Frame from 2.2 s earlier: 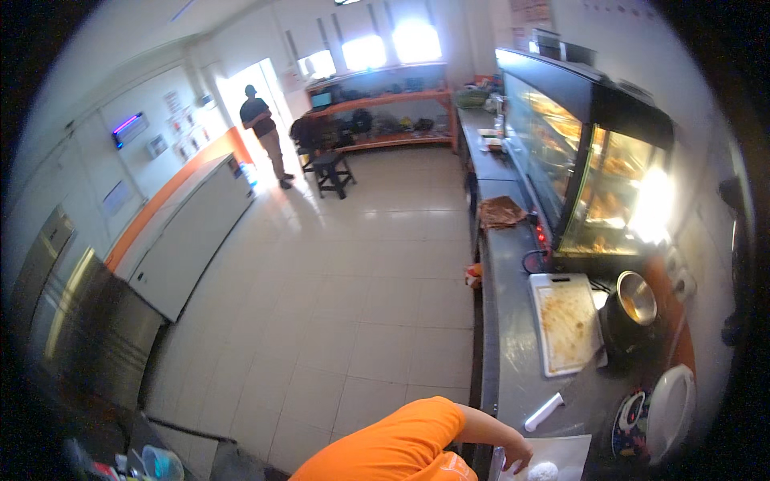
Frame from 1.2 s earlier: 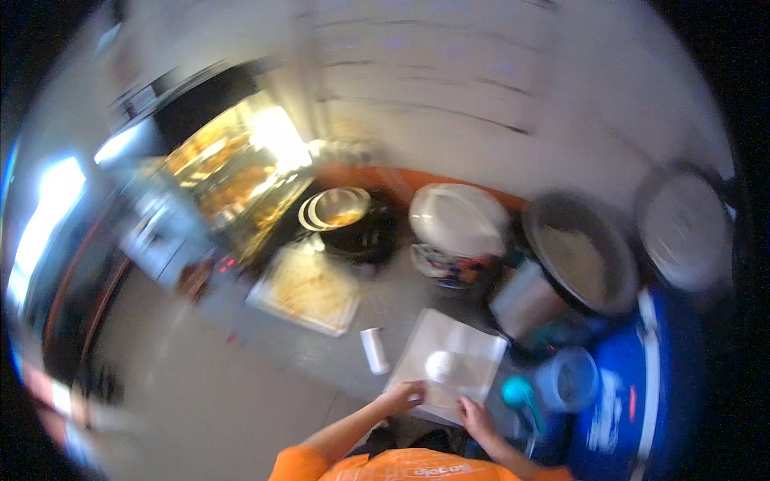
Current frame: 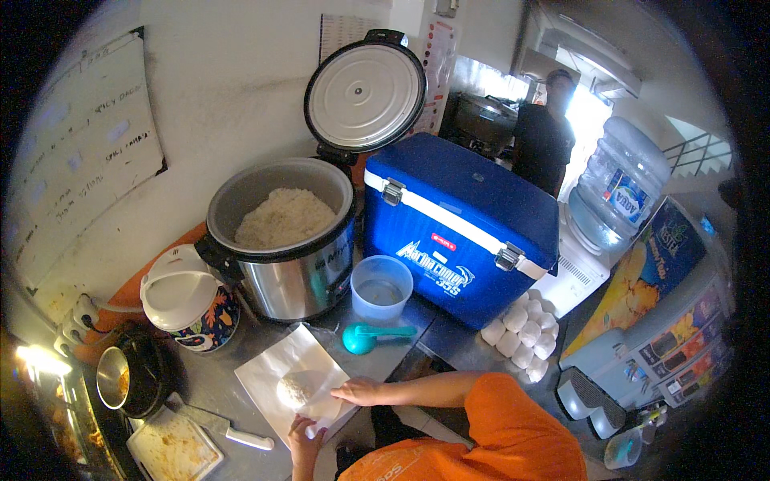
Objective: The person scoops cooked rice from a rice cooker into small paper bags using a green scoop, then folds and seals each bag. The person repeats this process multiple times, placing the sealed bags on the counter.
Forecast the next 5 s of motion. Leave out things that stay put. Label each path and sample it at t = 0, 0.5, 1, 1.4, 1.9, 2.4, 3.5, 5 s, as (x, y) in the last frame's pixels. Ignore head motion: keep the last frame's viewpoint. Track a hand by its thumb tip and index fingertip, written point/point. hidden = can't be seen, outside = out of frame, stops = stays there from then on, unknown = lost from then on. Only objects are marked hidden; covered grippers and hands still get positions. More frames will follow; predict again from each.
left hand: (324, 431)/(315, 424) (325, 432)/(318, 427) (324, 430)/(321, 427) (318, 421)/(317, 419) (312, 416)/(310, 415) (301, 435)/(300, 423) (301, 435)/(297, 422) (298, 428)/(292, 416)
right hand: (339, 399)/(336, 395) (340, 398)/(337, 394) (340, 399)/(332, 393) (342, 408)/(331, 396) (339, 409)/(331, 399) (335, 401)/(333, 398) (351, 374)/(351, 379) (463, 400)/(420, 378)

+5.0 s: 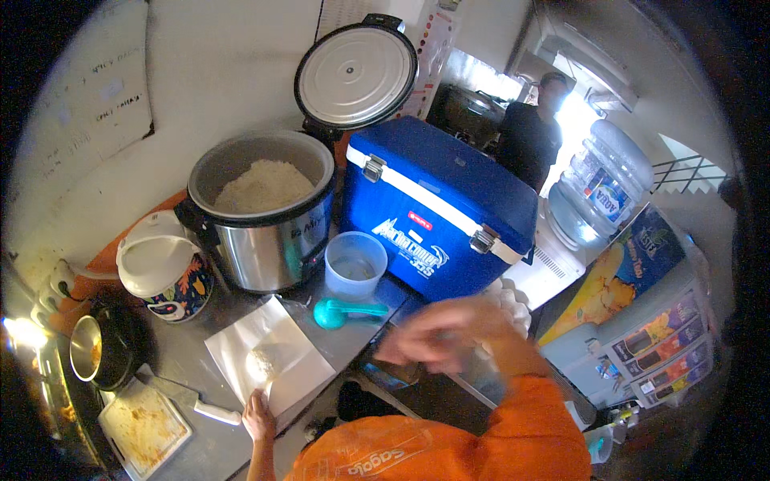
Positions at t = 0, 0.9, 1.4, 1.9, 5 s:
white paper wrapper: (268, 358) (280, 377) (284, 375) (271, 383) (339, 365)
left hand: (264, 404)/(259, 392) (281, 428)/(283, 414) (249, 381)/(242, 380) (304, 396)/(291, 377) (341, 382)/(321, 351)
right hand: (430, 374)/(386, 349) (339, 378)/(325, 373) (305, 345)/(316, 348) (258, 338)/(247, 330) (348, 365)/(340, 360)

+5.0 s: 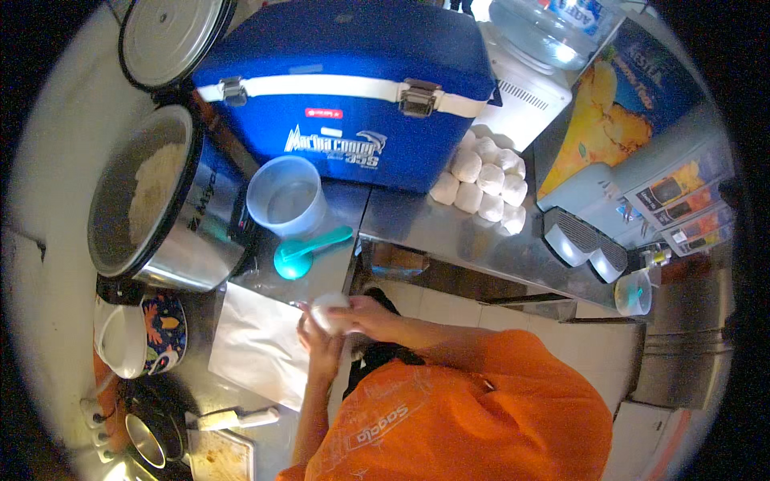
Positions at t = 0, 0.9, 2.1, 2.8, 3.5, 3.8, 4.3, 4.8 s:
green plastic scoop: (303, 254) (301, 256) (147, 245) (180, 233) (114, 206) (219, 284) (266, 328) (296, 264)
left hand: (341, 330)/(306, 306) (302, 359)/(281, 347) (221, 287)/(170, 282) (223, 292)/(176, 289) (250, 321)/(224, 309) (326, 357)/(302, 342) (331, 356)/(307, 346) (315, 375)/(300, 368)
right hand: (336, 313)/(328, 305) (324, 260)/(307, 239) (154, 252)/(155, 248) (190, 232)/(197, 226) (121, 202)/(123, 218) (219, 256)/(232, 291) (268, 338)/(265, 307) (313, 311)/(298, 302)

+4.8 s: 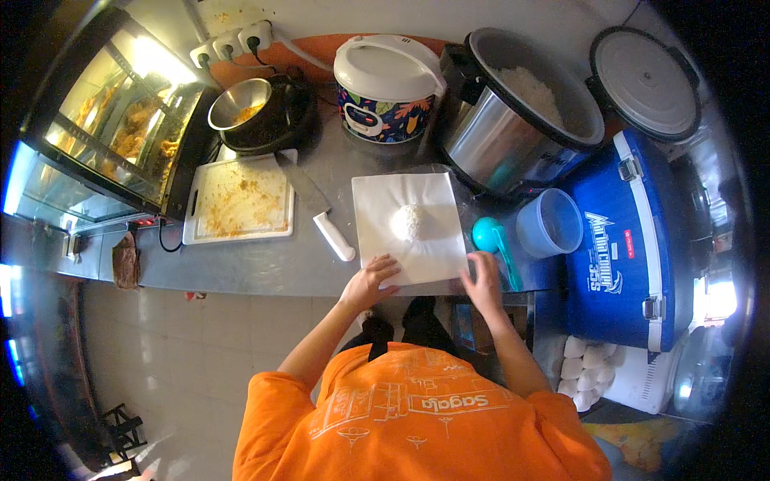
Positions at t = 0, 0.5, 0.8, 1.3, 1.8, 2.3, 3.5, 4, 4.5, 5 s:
white paper wrapper: (409, 228) (407, 229) (408, 229) (415, 253) (404, 252) (413, 251) (416, 251) (418, 246) (496, 328) (589, 392)
left hand: (397, 288)/(398, 271) (396, 289)/(398, 277) (391, 276)/(395, 267) (375, 238)/(375, 236) (425, 282)/(431, 250) (420, 264)/(421, 233) (397, 253)/(392, 251) (427, 259)/(402, 233) (482, 327)/(489, 295) (424, 277)/(432, 250)
right hand: (463, 271)/(471, 255) (432, 277)/(433, 274) (443, 265)/(435, 255) (462, 236)/(460, 247) (426, 229)/(424, 199) (428, 242)/(423, 232) (431, 253)/(429, 248) (418, 267)/(432, 241) (502, 329)/(495, 316) (587, 393)/(582, 402)

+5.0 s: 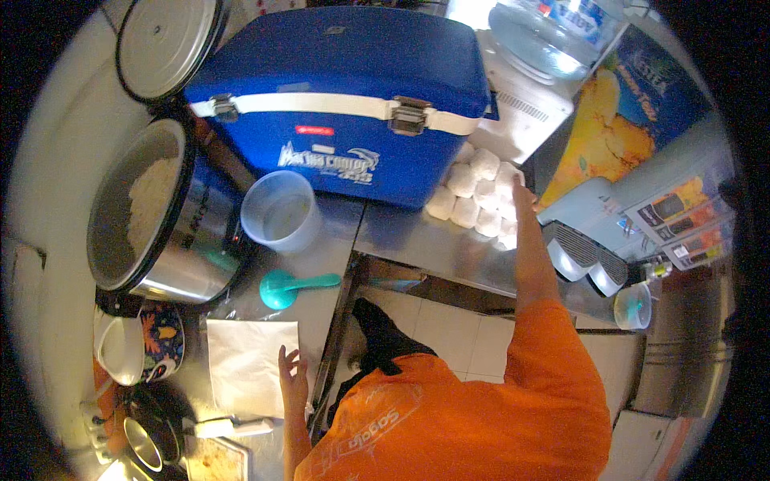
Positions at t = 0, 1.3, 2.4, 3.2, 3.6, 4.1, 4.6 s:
green plastic scoop: (290, 287) (164, 198) (179, 226) (111, 239) (210, 307) (253, 338) (267, 289)
left hand: (304, 361)/(282, 343) (202, 298)/(165, 299) (211, 305)/(169, 306) (207, 307)/(167, 307) (317, 369)/(299, 359) (317, 372)/(301, 362) (312, 377)/(295, 373)
right hand: (512, 177)/(519, 183) (176, 211)/(178, 211) (193, 228)/(195, 228) (119, 238)/(124, 234) (209, 275)/(225, 306) (253, 339)/(269, 328) (302, 331)/(285, 323)

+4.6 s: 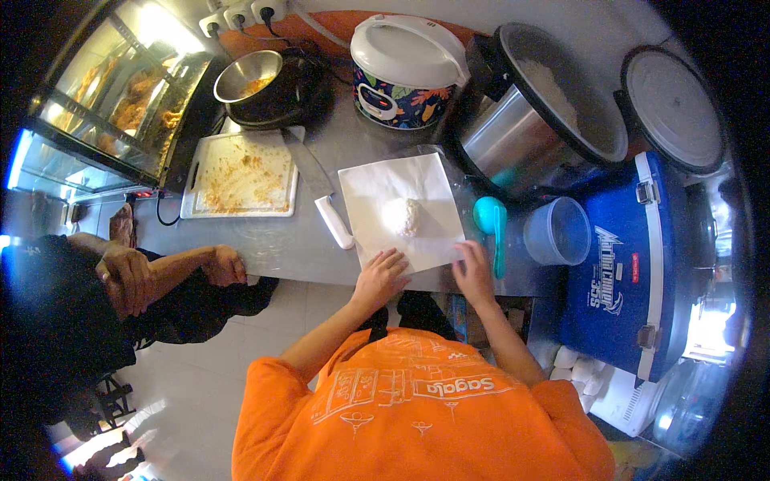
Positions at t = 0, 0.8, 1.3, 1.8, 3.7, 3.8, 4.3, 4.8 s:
right hand: (454, 263)/(460, 245) (440, 264)/(436, 260) (437, 262)/(436, 252) (430, 260)/(433, 254) (429, 252)/(432, 246) stops

